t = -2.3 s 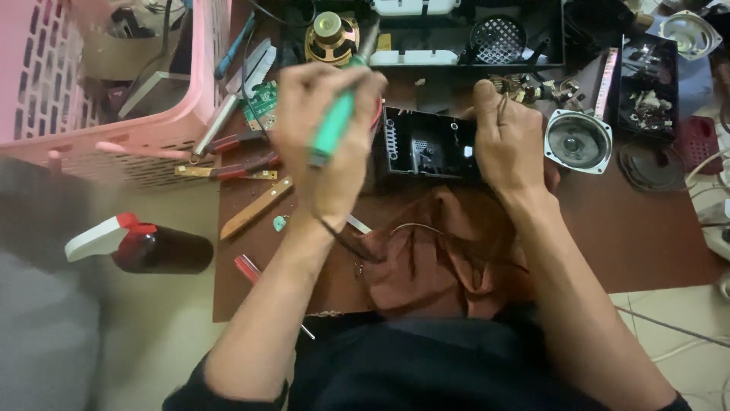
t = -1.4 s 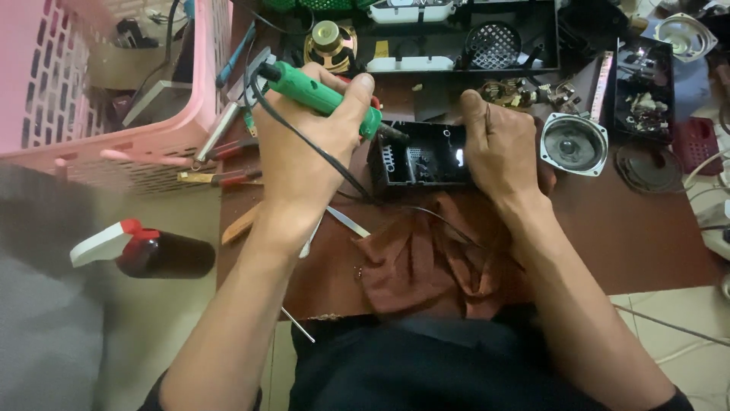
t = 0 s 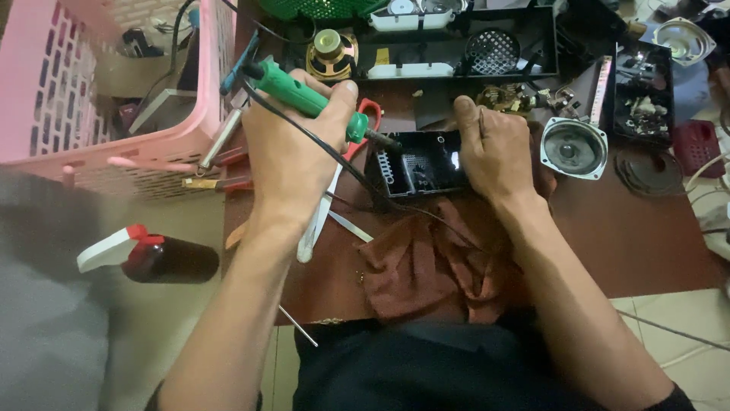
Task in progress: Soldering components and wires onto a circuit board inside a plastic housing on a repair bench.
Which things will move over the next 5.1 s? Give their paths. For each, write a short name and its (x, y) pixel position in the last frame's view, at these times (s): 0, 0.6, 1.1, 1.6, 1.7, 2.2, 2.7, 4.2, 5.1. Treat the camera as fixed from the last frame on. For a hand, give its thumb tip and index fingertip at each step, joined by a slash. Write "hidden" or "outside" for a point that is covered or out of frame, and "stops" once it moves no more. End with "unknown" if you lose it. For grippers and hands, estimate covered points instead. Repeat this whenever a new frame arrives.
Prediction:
green soldering iron: (323, 106) (326, 125) (318, 122) (326, 129) (327, 129) (321, 109) (323, 135) (327, 132) (343, 112)
metal tweezers: (480, 124) (478, 124) (478, 121) (479, 123) (478, 123) (479, 122) (504, 130) (448, 167) (449, 169)
left hand: (347, 86)/(341, 115) (352, 97)/(345, 127) (349, 102)/(342, 116) (353, 108)/(347, 122) (355, 107)/(348, 121) (344, 89)/(329, 124) (366, 113)/(340, 131) (355, 101)/(337, 132) (369, 98)/(354, 116)
right hand: (460, 101)/(474, 147) (459, 102)/(470, 142) (461, 99)/(455, 133) (461, 100)/(453, 131) (460, 100)/(449, 131) (460, 101)/(452, 137) (485, 102)/(485, 114) (404, 192)/(459, 166) (405, 193)/(460, 168)

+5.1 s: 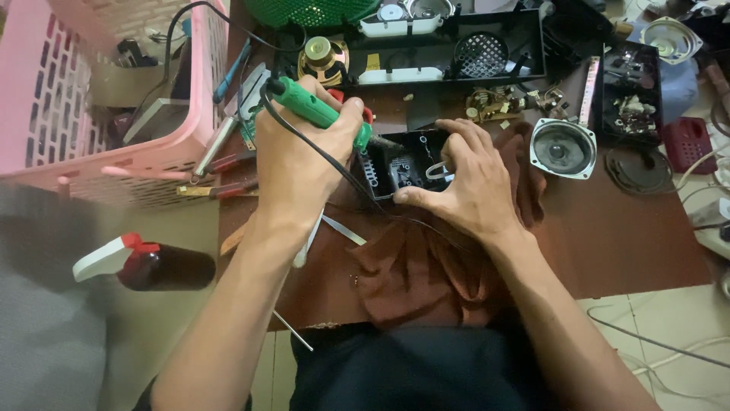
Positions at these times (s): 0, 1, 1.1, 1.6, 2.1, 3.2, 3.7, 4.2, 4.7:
green soldering iron: (331, 119) (323, 116) (323, 116) (313, 115) (304, 134) (322, 140) (331, 126) (325, 126) (319, 122)
left hand: (356, 105)/(342, 122) (340, 106)/(323, 130) (340, 107)/(326, 129) (331, 107)/(320, 131) (326, 109)/(314, 136) (351, 116)/(336, 145) (360, 116)/(337, 141) (353, 121)/(331, 143) (349, 120)/(331, 142)

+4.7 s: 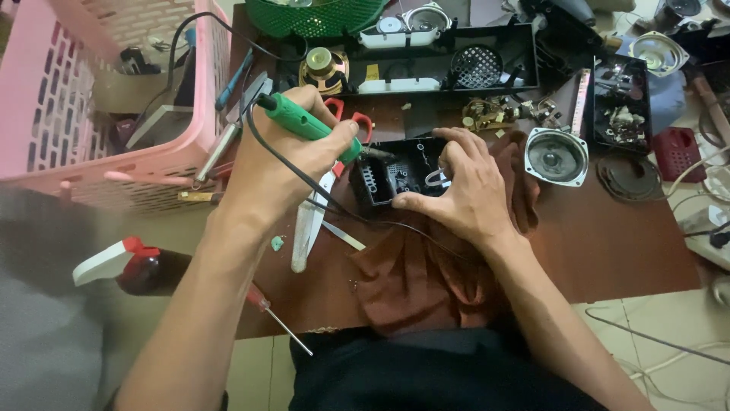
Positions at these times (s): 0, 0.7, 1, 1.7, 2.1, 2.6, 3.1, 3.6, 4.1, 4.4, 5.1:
green soldering iron: (322, 130) (311, 135) (310, 137) (324, 130) (312, 127) (306, 125) (298, 137) (317, 159) (315, 126) (321, 111) (317, 111)
small black plastic housing: (408, 170) (407, 171) (407, 170) (407, 171) (408, 170) (408, 170) (411, 164) (415, 154) stops
metal tweezers: (438, 179) (438, 180) (437, 178) (437, 179) (438, 178) (438, 178) (440, 167) (443, 165) (456, 168) (459, 178) (458, 182)
left hand: (351, 128)/(332, 149) (341, 123)/(327, 143) (338, 122)/(324, 140) (354, 126)/(342, 131) (342, 125)/(329, 132) (334, 117)/(320, 123) (330, 114)/(312, 130) (336, 128)/(321, 149) (339, 97)/(328, 119) (345, 88)/(331, 112) (335, 91)/(325, 113)
right hand: (394, 202)/(446, 177) (395, 201)/(446, 178) (394, 201)/(446, 179) (394, 200)/(445, 179) (394, 201)/(445, 178) (394, 201)/(444, 179) (414, 209)/(454, 168) (422, 196)/(460, 164) (425, 202)/(464, 169) (421, 205)/(464, 173) (419, 206)/(462, 178)

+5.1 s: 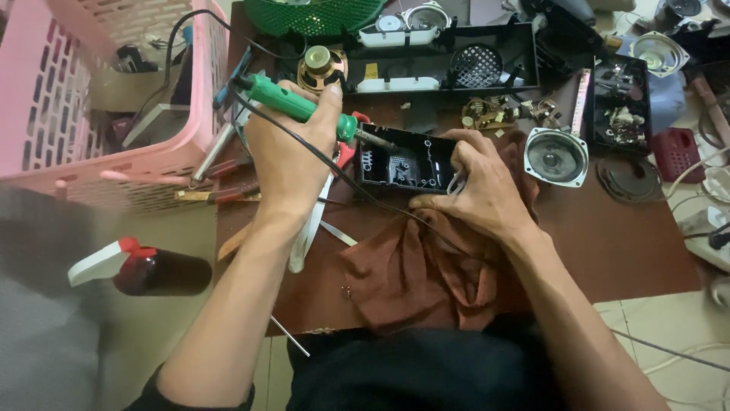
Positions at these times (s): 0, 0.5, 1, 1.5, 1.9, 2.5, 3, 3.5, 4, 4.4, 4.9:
green soldering iron: (314, 111) (316, 93) (316, 87) (310, 89) (314, 86) (306, 90) (295, 107) (318, 111) (309, 106) (264, 89) (347, 122)
small black plastic housing: (411, 159) (410, 161) (409, 162) (408, 160) (408, 163) (406, 162) (407, 162) (407, 162) (407, 161) (409, 162) (424, 168)
metal tweezers: (456, 183) (457, 181) (458, 182) (456, 181) (456, 183) (452, 183) (452, 183) (451, 183) (453, 183) (462, 181) (481, 133)
left hand: (333, 91)/(322, 113) (334, 77)/(327, 118) (326, 78)/(316, 117) (322, 82)/(307, 124) (319, 83)/(310, 120) (351, 65)/(325, 100) (301, 58)/(298, 102) (336, 69)/(292, 91) (311, 74)/(290, 80) (276, 51)/(255, 69) (377, 127)/(373, 114)
right hand: (417, 207)/(461, 179) (421, 199)/(456, 179) (423, 200)/(460, 181) (424, 200)/(461, 179) (421, 201)/(460, 179) (415, 207)/(454, 177) (413, 207)/(453, 176) (413, 208)/(459, 177) (414, 206)/(448, 175) (426, 207)/(468, 178) (493, 135)/(477, 128)

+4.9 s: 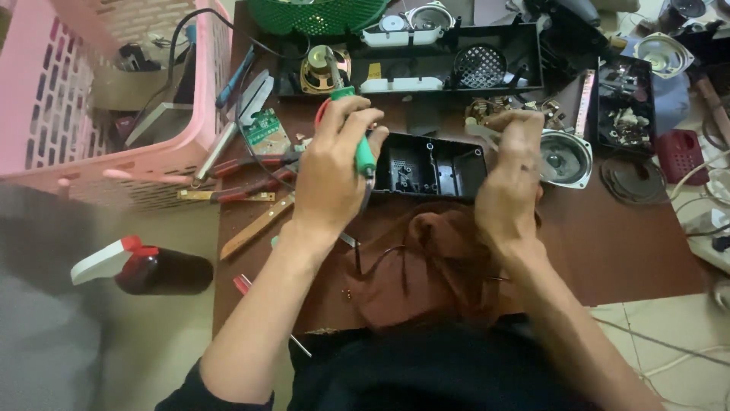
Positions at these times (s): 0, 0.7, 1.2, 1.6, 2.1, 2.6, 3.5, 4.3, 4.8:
green soldering iron: (351, 121) (359, 129) (362, 128) (359, 128) (359, 131) (362, 132) (361, 132) (313, 165) (327, 168)
small black plastic housing: (429, 168) (430, 167) (434, 168) (432, 167) (432, 169) (436, 170) (427, 172) (415, 177) (414, 180)
metal tweezers: (486, 134) (435, 181) (439, 187) (436, 187) (450, 183) (435, 192) (504, 168) (479, 147) (478, 147)
left hand: (382, 127)/(378, 113) (378, 146)/(388, 137) (369, 148)/(388, 140) (371, 146)/(388, 139) (369, 149)/(391, 142) (369, 152)/(393, 143) (390, 148)/(389, 131) (337, 127)/(325, 155) (344, 134)/(328, 171)
right hand: (499, 136)/(482, 128) (419, 162)/(419, 158) (421, 162)/(419, 160) (416, 165)/(415, 162) (431, 161)/(431, 158) (421, 169)/(421, 167) (481, 140)/(485, 132) (450, 129)/(441, 121) (449, 129)/(439, 121)

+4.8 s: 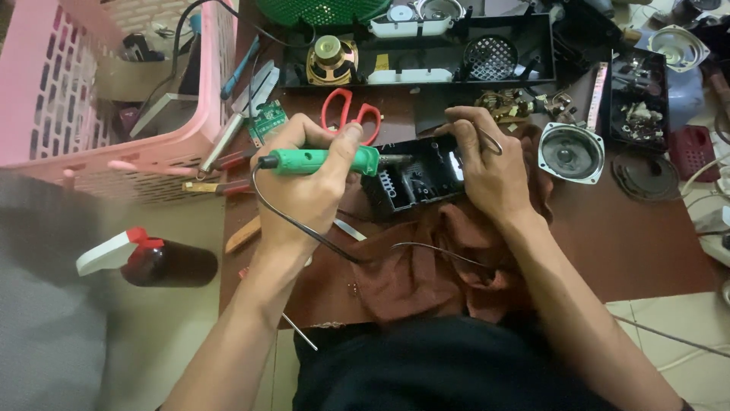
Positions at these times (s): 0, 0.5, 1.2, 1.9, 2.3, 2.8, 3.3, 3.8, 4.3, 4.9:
green soldering iron: (335, 160) (336, 159) (344, 146) (337, 139) (335, 135) (327, 137) (327, 141) (332, 132) (325, 132) (319, 147)
left hand: (353, 125)/(337, 163) (352, 124)/(336, 163) (374, 124)/(346, 155) (363, 126)/(333, 154) (359, 125)/(328, 149) (355, 122)/(325, 150) (358, 124)/(329, 150) (360, 122)/(331, 147) (358, 117)/(330, 148) (340, 116)/(320, 149)

